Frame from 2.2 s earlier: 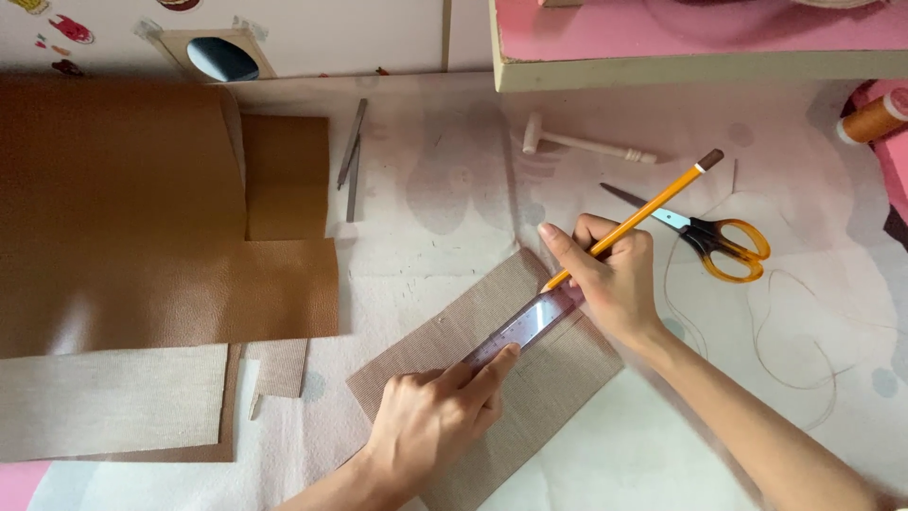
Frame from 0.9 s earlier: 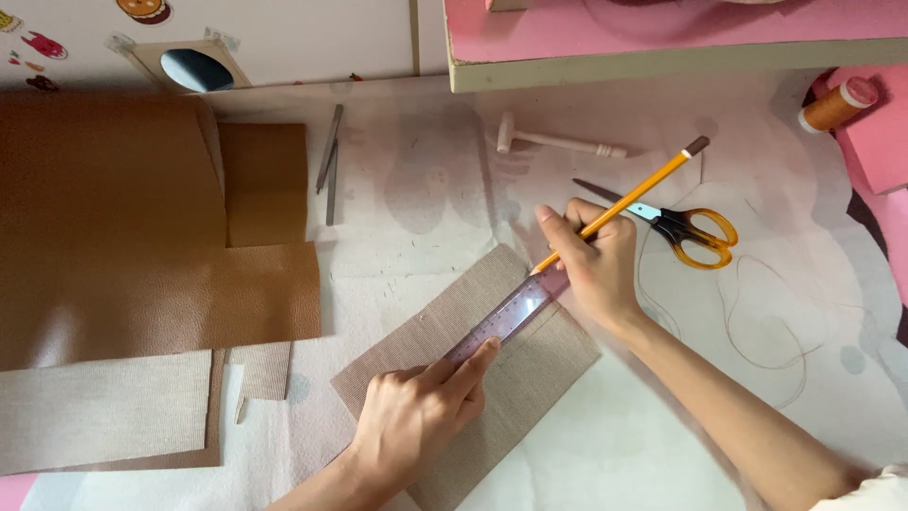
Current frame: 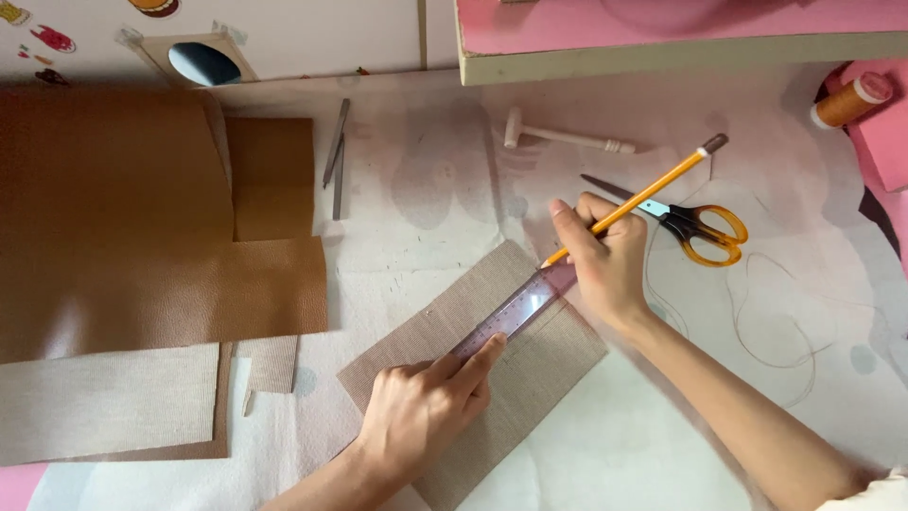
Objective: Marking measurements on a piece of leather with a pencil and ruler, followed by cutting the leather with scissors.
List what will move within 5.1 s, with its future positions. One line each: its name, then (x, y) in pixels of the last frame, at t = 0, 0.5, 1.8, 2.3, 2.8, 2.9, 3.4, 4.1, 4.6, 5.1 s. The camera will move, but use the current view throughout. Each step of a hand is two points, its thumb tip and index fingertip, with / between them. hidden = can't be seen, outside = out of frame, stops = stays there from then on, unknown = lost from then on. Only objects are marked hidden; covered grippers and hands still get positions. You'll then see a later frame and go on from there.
yellow pencil: (634, 202) (565, 253) (736, 221) (624, 264) (583, 251) (578, 252) (587, 251) (581, 251) (587, 242) (647, 199)
purple transparent ruler: (482, 336) (470, 348) (487, 391) (472, 353) (461, 353) (462, 353) (463, 351) (461, 352) (462, 349) (469, 348)
left hand: (472, 370)/(498, 340) (471, 371)/(499, 336) (504, 409)/(524, 385) (479, 370)/(502, 347) (473, 367)/(497, 344) (475, 369)/(498, 343) (473, 370)/(497, 340) stops
right hand: (553, 205)/(590, 252) (475, 272)/(531, 299) (660, 202)/(684, 231) (503, 262)/(540, 271) (490, 261)/(538, 292) (488, 264)/(536, 293) (498, 258)/(545, 282) (486, 263)/(534, 291) (496, 251)/(538, 282) (547, 212)/(595, 244)

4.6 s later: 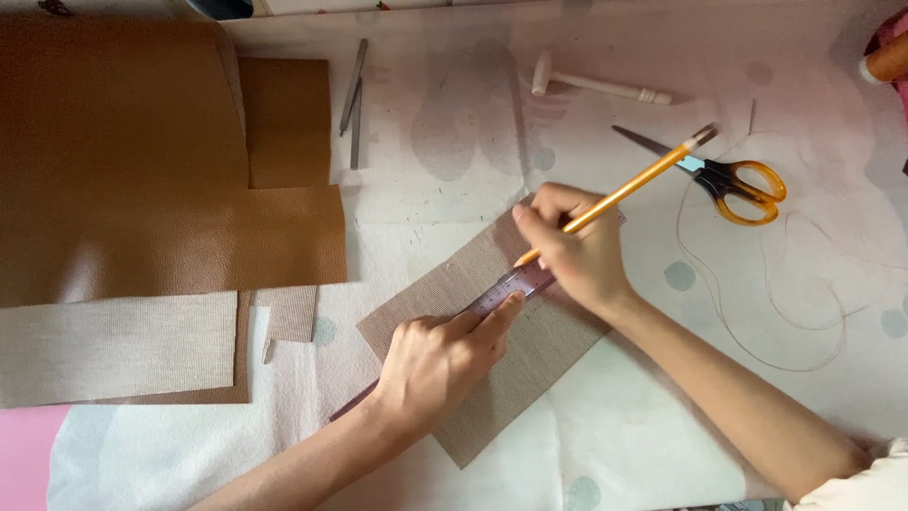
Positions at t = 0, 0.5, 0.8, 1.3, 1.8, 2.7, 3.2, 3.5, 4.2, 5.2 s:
yellow pencil: (616, 197) (683, 153) (671, 168) (661, 157) (651, 163) (689, 147) (704, 191) (681, 222) (699, 207) (637, 256)
purple transparent ruler: (480, 308) (487, 306) (485, 308) (486, 309) (487, 308) (511, 341) (475, 242) (419, 183) stops
left hand: (489, 331)/(515, 298) (483, 330)/(514, 303) (483, 329)/(515, 303) (484, 330)/(515, 303) (489, 334)/(516, 302) (506, 366)/(540, 340) (479, 290)/(482, 254) (450, 266)/(445, 211) (476, 304)/(484, 248) (477, 296)/(490, 257)
right hand: (518, 207)/(562, 239) (573, 167)/(623, 200) (571, 177)/(619, 208) (571, 176)/(623, 202) (560, 179)/(611, 209) (609, 122)/(648, 159) (567, 167)/(604, 190) (560, 194)/(590, 223) (582, 180)/(614, 215) (533, 247)/(580, 282)

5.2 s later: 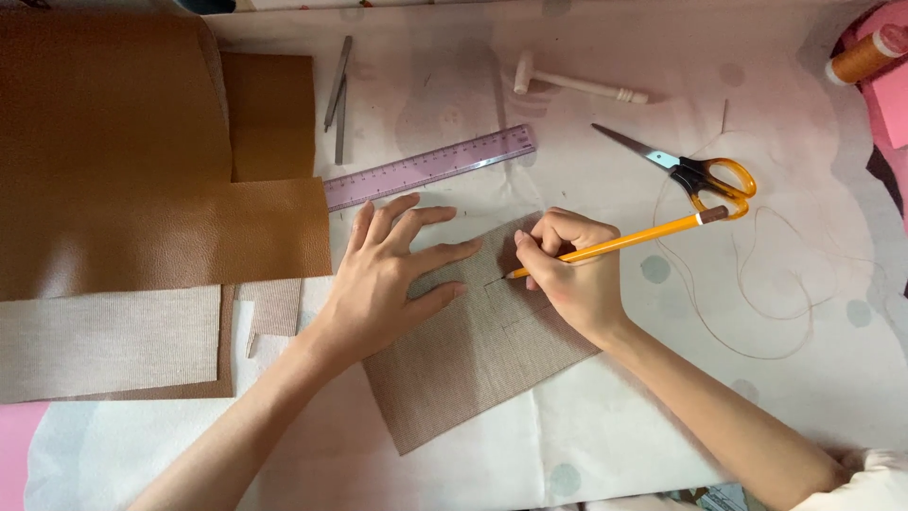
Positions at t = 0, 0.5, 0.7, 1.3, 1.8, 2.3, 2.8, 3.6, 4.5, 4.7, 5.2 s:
yellow pencil: (617, 244) (625, 237) (635, 229) (657, 209) (665, 209) (663, 210) (663, 210) (686, 191) (669, 304) (605, 324) (611, 324)
beige rectangular leather piece: (472, 328) (472, 328) (472, 328) (472, 328) (472, 328) (472, 328) (472, 328) (480, 314) (448, 300) stops
left hand: (464, 285)/(476, 247) (464, 285)/(476, 247) (462, 286)/(476, 246) (461, 285)/(476, 248) (462, 286)/(474, 249) (463, 287)/(476, 248) (464, 287)/(477, 248) (441, 279)/(429, 281) (462, 308)/(484, 268) (455, 319)/(475, 272) (456, 326)/(473, 272)
right hand: (518, 237)/(563, 270) (531, 237)/(577, 268) (542, 233)/(586, 261) (567, 223)/(609, 243) (569, 215)/(609, 244) (568, 214)/(609, 243) (568, 212)/(608, 244) (603, 174)/(645, 199) (539, 287)/(580, 298) (497, 307)/(546, 325) (514, 294)/(557, 336)

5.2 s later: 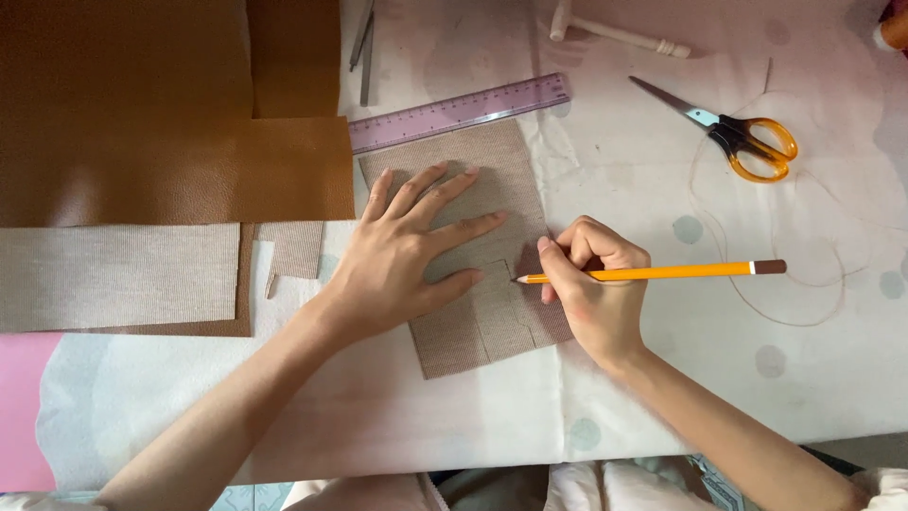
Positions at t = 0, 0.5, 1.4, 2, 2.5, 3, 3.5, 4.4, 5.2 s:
yellow pencil: (648, 273) (647, 274) (644, 277) (640, 278) (637, 269) (634, 260) (629, 252) (627, 246) (648, 226)
right hand: (544, 242)/(589, 285) (539, 244)/(584, 287) (532, 256)/(581, 292) (529, 260)/(579, 295) (526, 265)/(578, 296) (526, 270)/(584, 294) (528, 272)/(586, 292) (528, 276)/(582, 296) (544, 250)/(590, 278)

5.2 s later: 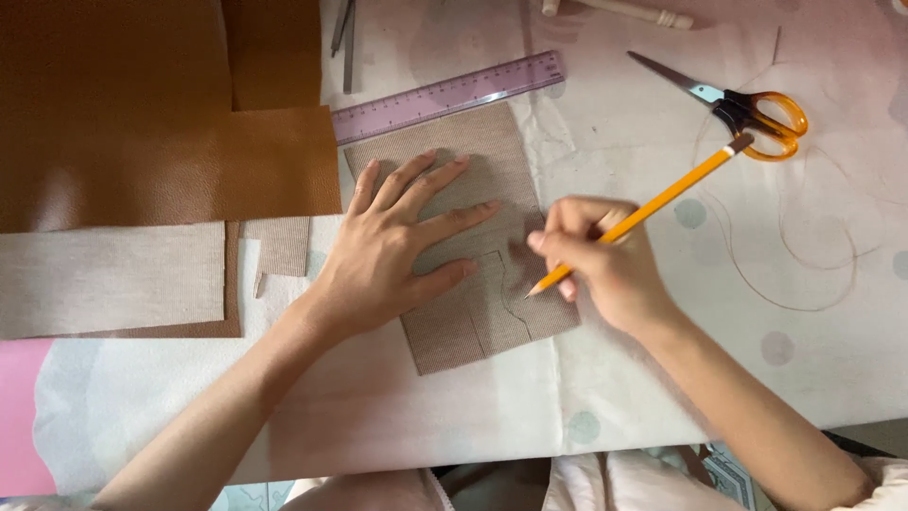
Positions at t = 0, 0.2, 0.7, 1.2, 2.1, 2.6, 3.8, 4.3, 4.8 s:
yellow pencil: (641, 214) (701, 184) (617, 276) (652, 296) (657, 224) outside (413, 57) outside (231, 67)
purple transparent ruler: (424, 104) (424, 104) (424, 104) (424, 104) (424, 104) (424, 104) (445, 96) (490, 111) (290, 261)
beige rectangular leather piece: (463, 237) (463, 237) (451, 245) (500, 272) (528, 222) (516, 252) stops
orange-handled scissors: (724, 101) (724, 101) (724, 101) (724, 101) (724, 101) (724, 101) (722, 100) (747, 45) (657, 41)
small white mallet: (614, 7) (614, 7) (614, 7) (614, 7) (614, 7) (614, 7) (614, 7) (621, 13) (571, 21)
left hand: (471, 264)/(492, 206) (473, 244)/(474, 179) (475, 227)/(427, 127) (439, 206)/(397, 119) (472, 254)/(438, 137) (395, 215)/(366, 229) (414, 138)/(373, 98) (501, 106)/(483, 90) (252, 148)/(236, 109)
right hand: (534, 242)/(581, 270) (635, 154)/(622, 200) (531, 238)/(583, 226) (567, 257)/(613, 217) (614, 186)/(661, 117) (898, 81)/outside (668, 103)/(691, 67) (717, 15)/(728, 7) (617, 54)/(631, 67)

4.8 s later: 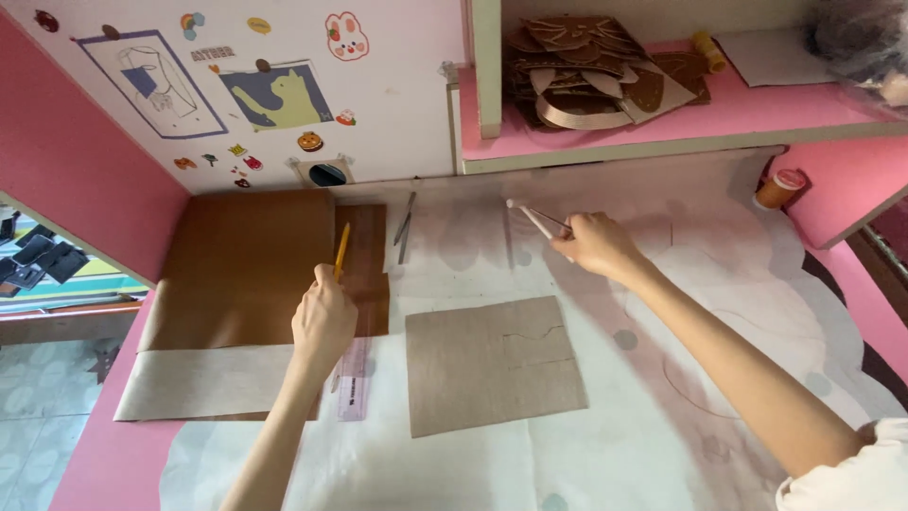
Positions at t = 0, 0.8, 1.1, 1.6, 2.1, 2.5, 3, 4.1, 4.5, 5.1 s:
yellow pencil: (339, 263) (337, 289) stops
beige rectangular leather piece: (491, 363) (491, 363) (491, 363) (491, 363) (491, 363) (491, 363) (491, 363) (505, 322) (497, 256) (518, 241)
orange-handled scissors: (582, 234) (480, 282) (484, 283) (510, 276) (523, 280) (451, 287) (450, 289) (427, 362) (376, 288) (396, 237)
small white mallet: (535, 221) (452, 262) (453, 264) (486, 259) (490, 259) (419, 272) (385, 269) (392, 258) stops
pair of thin metal punches: (404, 227) (410, 232) (422, 224) (425, 227) (424, 228) (350, 248) (350, 265) stops
left hand: (339, 300)/(333, 279) (393, 233)/(382, 233) (416, 231)/(415, 221) (411, 221)/(399, 220) (433, 229)/(420, 241) (347, 255)/(342, 256) (396, 276)/(410, 278) (455, 406)/(462, 378) (443, 294)/(405, 290) (427, 247)/(426, 255)
right hand: (554, 243)/(568, 248) (443, 285)/(467, 297) (448, 280)/(471, 301) (472, 272)/(499, 304) (483, 276)/(504, 299) (413, 297)/(433, 310) (428, 240)/(422, 278) (534, 300)/(542, 262) (552, 242)/(557, 242) (544, 247)/(553, 257)

